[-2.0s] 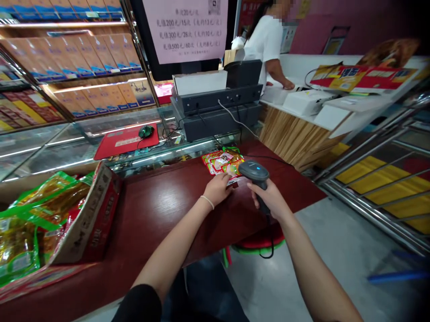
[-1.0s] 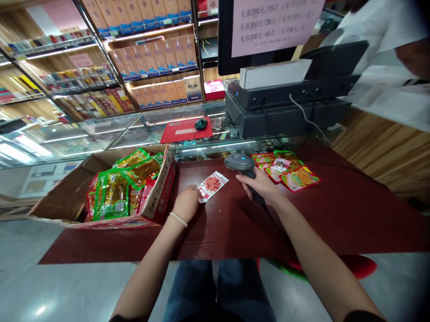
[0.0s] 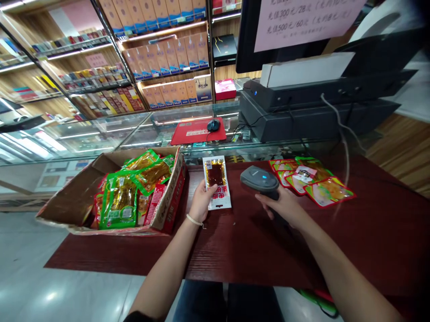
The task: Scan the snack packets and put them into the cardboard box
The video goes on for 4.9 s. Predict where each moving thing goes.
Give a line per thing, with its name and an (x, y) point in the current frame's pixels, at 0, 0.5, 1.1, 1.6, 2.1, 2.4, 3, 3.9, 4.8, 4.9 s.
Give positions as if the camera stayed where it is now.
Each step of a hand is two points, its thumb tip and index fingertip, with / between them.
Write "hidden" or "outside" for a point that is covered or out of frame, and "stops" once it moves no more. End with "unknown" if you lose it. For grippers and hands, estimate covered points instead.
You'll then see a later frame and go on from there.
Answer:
handheld barcode scanner: (263, 184) (258, 191) (264, 184) (239, 186) (244, 185) (295, 190) (373, 196) (275, 178) (246, 190) (247, 187)
long white and brown snack packet: (216, 182) (220, 186) (219, 178) (117, 188) (102, 199) stops
small white snack packet: (304, 174) (304, 174) (304, 174) (304, 174) (304, 174) (304, 174) (304, 174) (217, 176) (206, 178) (207, 177)
left hand: (219, 186)/(217, 180) (222, 194)/(223, 184) (212, 190)/(210, 174) (96, 196)/(83, 179) (131, 196)/(139, 184) (215, 186)/(218, 176) (300, 180)/(304, 174) (220, 179)/(214, 179) (209, 181)/(204, 178) (209, 181)/(205, 178)
right hand: (255, 194)/(259, 188) (251, 203)/(251, 195) (253, 197)/(263, 200) (227, 201)/(238, 201) (233, 201)/(244, 199) (283, 202)/(292, 202) (354, 202)/(359, 206) (266, 187)/(271, 184) (239, 202)/(243, 193) (240, 200)/(245, 192)

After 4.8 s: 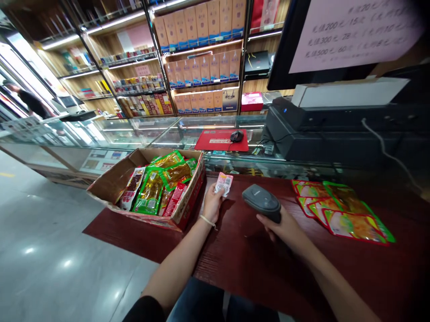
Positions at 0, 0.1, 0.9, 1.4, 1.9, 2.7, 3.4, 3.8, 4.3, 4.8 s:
handheld barcode scanner: (264, 204) (266, 201) (218, 184) (240, 187) (382, 229) outside (284, 184) (270, 194) (270, 195) (269, 197)
small white snack packet: (224, 184) (225, 184) (129, 175) (139, 199) stops
red-edged orange snack packet: (355, 226) (355, 226) (355, 226) (355, 226) (349, 223) (342, 219) (228, 186) stops
left hand: (227, 188)/(223, 184) (228, 188)/(223, 184) (140, 179)/(139, 165) (161, 178)/(166, 171) (284, 198)/(290, 194) (332, 223)/(336, 213) (232, 192)/(230, 185) (219, 181)/(235, 184) (230, 188)/(230, 185) (231, 188)/(229, 184)
right hand: (256, 214)/(260, 206) (258, 212)/(263, 206) (206, 201)/(219, 201) (229, 202)/(241, 205) (358, 237)/(364, 244) outside (274, 193)/(275, 194) (262, 202)/(264, 203) (261, 206)/(268, 201) (259, 208)/(267, 210)

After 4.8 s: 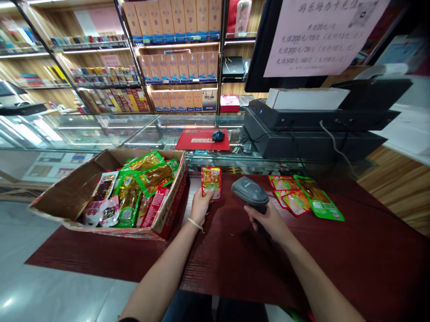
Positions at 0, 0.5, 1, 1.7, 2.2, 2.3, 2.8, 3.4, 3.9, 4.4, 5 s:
handheld barcode scanner: (252, 194) (258, 189) (247, 191) (354, 219) (420, 234) (414, 232) (357, 213) (262, 181) (271, 187) (259, 193) (265, 189)
red-edged orange snack packet: (211, 182) (207, 170) (103, 205) (126, 205) stops
green snack packet: (318, 198) (318, 198) (318, 198) (318, 198) (318, 198) (330, 198) (270, 198) (226, 195) (218, 182) stops
red-edged orange snack packet: (296, 202) (296, 202) (296, 202) (296, 202) (296, 202) (298, 204) (243, 202) (202, 200) stops
left hand: (215, 188)/(213, 184) (206, 177)/(204, 171) (118, 183)/(116, 170) (260, 187)/(262, 182) (329, 220)/(330, 205) (328, 225)/(326, 207) (272, 221)/(270, 202) (236, 220)/(225, 204) (214, 188)/(213, 183) stops
right hand: (244, 206)/(251, 207) (248, 200)/(253, 203) (237, 204)/(245, 205) (341, 228)/(344, 229) (402, 240)/(402, 245) (398, 239)/(398, 243) (343, 223)/(345, 226) (256, 192)/(258, 191) (262, 194)/(267, 196) (253, 205)/(257, 200) (257, 200)/(262, 200)

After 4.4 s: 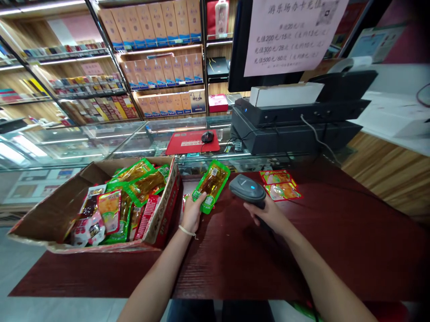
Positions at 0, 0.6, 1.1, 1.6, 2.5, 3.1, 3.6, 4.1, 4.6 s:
handheld barcode scanner: (249, 191) (254, 187) (254, 189) (248, 193) (257, 186) stops
green snack packet: (212, 186) (212, 183) (127, 168) (110, 193) stops
red-edged orange snack packet: (186, 201) (186, 201) (186, 201) (186, 201) (201, 200) (213, 202) (215, 197) (223, 198) (228, 206)
left hand: (207, 193)/(206, 188) (208, 192)/(205, 186) (115, 190)/(110, 175) (130, 194)/(131, 185) (214, 213)/(211, 195) (220, 209)/(211, 196) (211, 192)/(208, 191) (208, 193)/(214, 194) (223, 211)/(218, 190)
right hand: (244, 204)/(248, 199) (247, 199)/(252, 198) (244, 202)/(252, 206) (239, 205)/(247, 210) (249, 196)/(255, 200) stops

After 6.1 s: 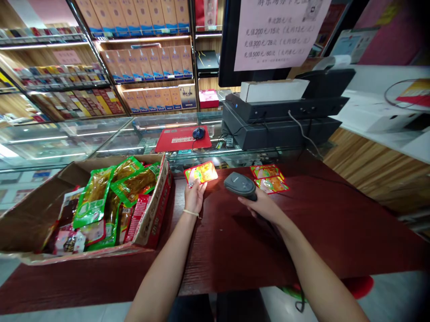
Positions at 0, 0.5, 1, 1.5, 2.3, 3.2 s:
handheld barcode scanner: (242, 187) (255, 176) (265, 174) (308, 183) (344, 199) (295, 199)
red-edged orange snack packet: (201, 174) (205, 177) (171, 199) (111, 239) stops
red-edged orange snack packet: (271, 184) (271, 184) (271, 184) (271, 184) (279, 185) (234, 182)
right hand: (238, 198)/(239, 191) (248, 186)/(254, 189) (257, 183)/(260, 184) (296, 192)/(300, 193) (335, 204)/(334, 207) (287, 209)/(291, 201)

